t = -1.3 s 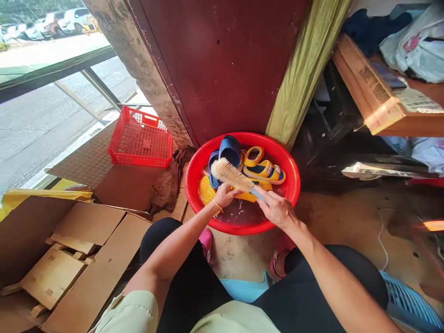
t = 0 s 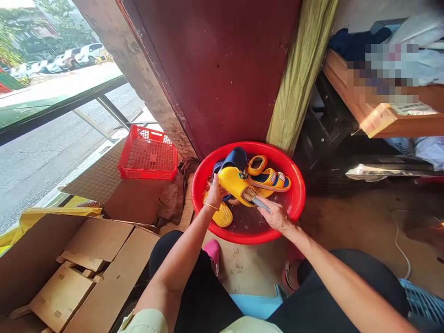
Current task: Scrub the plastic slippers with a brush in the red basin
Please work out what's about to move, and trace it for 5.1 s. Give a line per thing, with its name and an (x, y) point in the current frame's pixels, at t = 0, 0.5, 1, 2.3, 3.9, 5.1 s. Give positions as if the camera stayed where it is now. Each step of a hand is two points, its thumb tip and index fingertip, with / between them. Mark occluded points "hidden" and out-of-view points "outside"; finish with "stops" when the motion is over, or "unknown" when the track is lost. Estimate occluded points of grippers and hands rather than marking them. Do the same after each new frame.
scrub brush with blue handle: (255, 200) (249, 190) (247, 189) (265, 185) (259, 187) (263, 168)
yellow clog slipper with dark insole: (236, 184) (232, 173) (231, 174) (214, 161) (206, 174) (206, 174)
yellow slipper with teal insole: (221, 215) (221, 215) (221, 215) (221, 215) (238, 212) (252, 170)
left hand: (222, 176)/(230, 180) (226, 172)/(237, 173) (229, 176)/(243, 177) (215, 161)/(213, 163) (231, 210)/(234, 206) (246, 193)/(244, 181)
right hand: (260, 208)/(253, 196) (255, 202)/(247, 191) (258, 202)/(251, 192) (285, 202)/(280, 190) (279, 200)/(273, 189) (262, 181)/(259, 178)

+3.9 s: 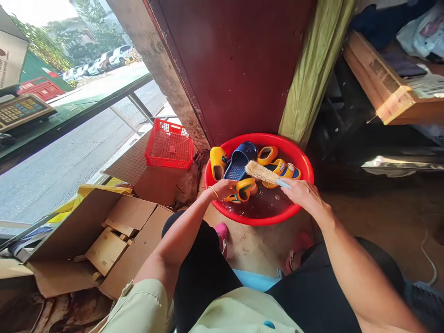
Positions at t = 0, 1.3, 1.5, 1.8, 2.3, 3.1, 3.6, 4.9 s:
scrub brush with blue handle: (265, 175) (270, 157) (271, 151) (262, 152) (266, 164) (279, 164) (281, 158) (266, 159)
yellow slipper with teal insole: (241, 191) (252, 143) (250, 152) (235, 148) (213, 145) (207, 143) (218, 146) (206, 145)
left hand: (238, 194)/(241, 191) (251, 177)/(251, 167) (245, 166)/(248, 167) (250, 168)/(247, 163) (218, 152)/(220, 151) (205, 141)/(203, 143) (225, 166)/(221, 155) (226, 170)/(221, 160)
right hand: (283, 188)/(279, 178) (268, 168)/(266, 167) (266, 170)/(265, 165) (261, 176)/(261, 168) (279, 188)/(275, 174) (290, 187)/(287, 177) (289, 178)/(290, 167) (274, 177)/(269, 167)

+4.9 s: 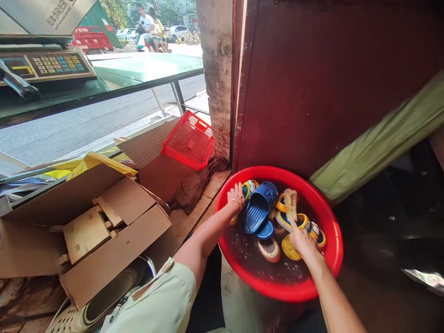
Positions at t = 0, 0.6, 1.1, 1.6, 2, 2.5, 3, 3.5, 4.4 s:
scrub brush with blue handle: (291, 209) (292, 221) (293, 221) (271, 213) (260, 212) (279, 224) (306, 212) (292, 213) (272, 217)
yellow clog slipper with dark insole: (245, 197) (245, 197) (245, 197) (244, 203) (243, 208) (242, 216) (268, 215) (273, 219) (267, 209)
yellow slipper with teal insole: (246, 191) (244, 202) (244, 201) (259, 185) stops
left hand: (243, 200)/(241, 187) (244, 210)/(242, 205) (248, 202)/(245, 191) (244, 233)/(240, 211) (239, 225)/(245, 203) (239, 206)/(245, 195) (251, 205)/(256, 204) (260, 237)/(265, 206) (265, 229)/(256, 206)
right hand: (295, 235)/(291, 218) (299, 253)/(294, 233) (299, 247)/(298, 230) (283, 244)/(280, 226) (272, 238)/(268, 221) (288, 253)/(284, 234) (301, 239)/(304, 225) (291, 237)/(292, 223) (282, 245)/(280, 228)

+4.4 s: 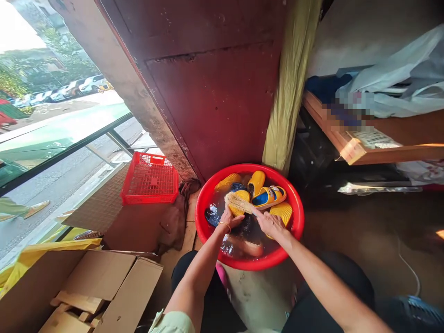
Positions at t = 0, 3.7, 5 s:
scrub brush with blue handle: (243, 205) (250, 217) (245, 208)
yellow clog slipper with dark insole: (238, 202) (218, 196) (213, 201)
left hand: (244, 219)/(230, 204) (218, 190)/(214, 191) (237, 211)/(233, 208)
right hand: (259, 223)/(253, 210) (265, 227)/(260, 223) (258, 224)/(252, 215)

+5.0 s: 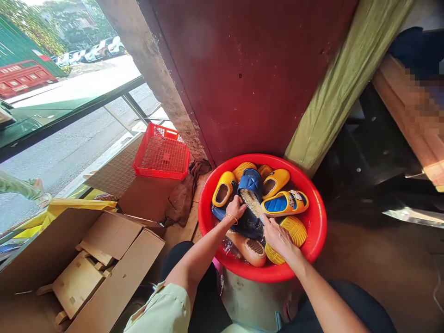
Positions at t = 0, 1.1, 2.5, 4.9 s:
scrub brush with blue handle: (255, 206) (252, 202) (251, 209) (266, 245)
left hand: (245, 206)/(242, 202) (232, 215)/(235, 199) (248, 221)/(247, 198) (246, 218)/(247, 212)
right hand: (267, 228)/(261, 215) (278, 231)/(271, 216) (255, 219)/(253, 213) (281, 270)/(267, 253)

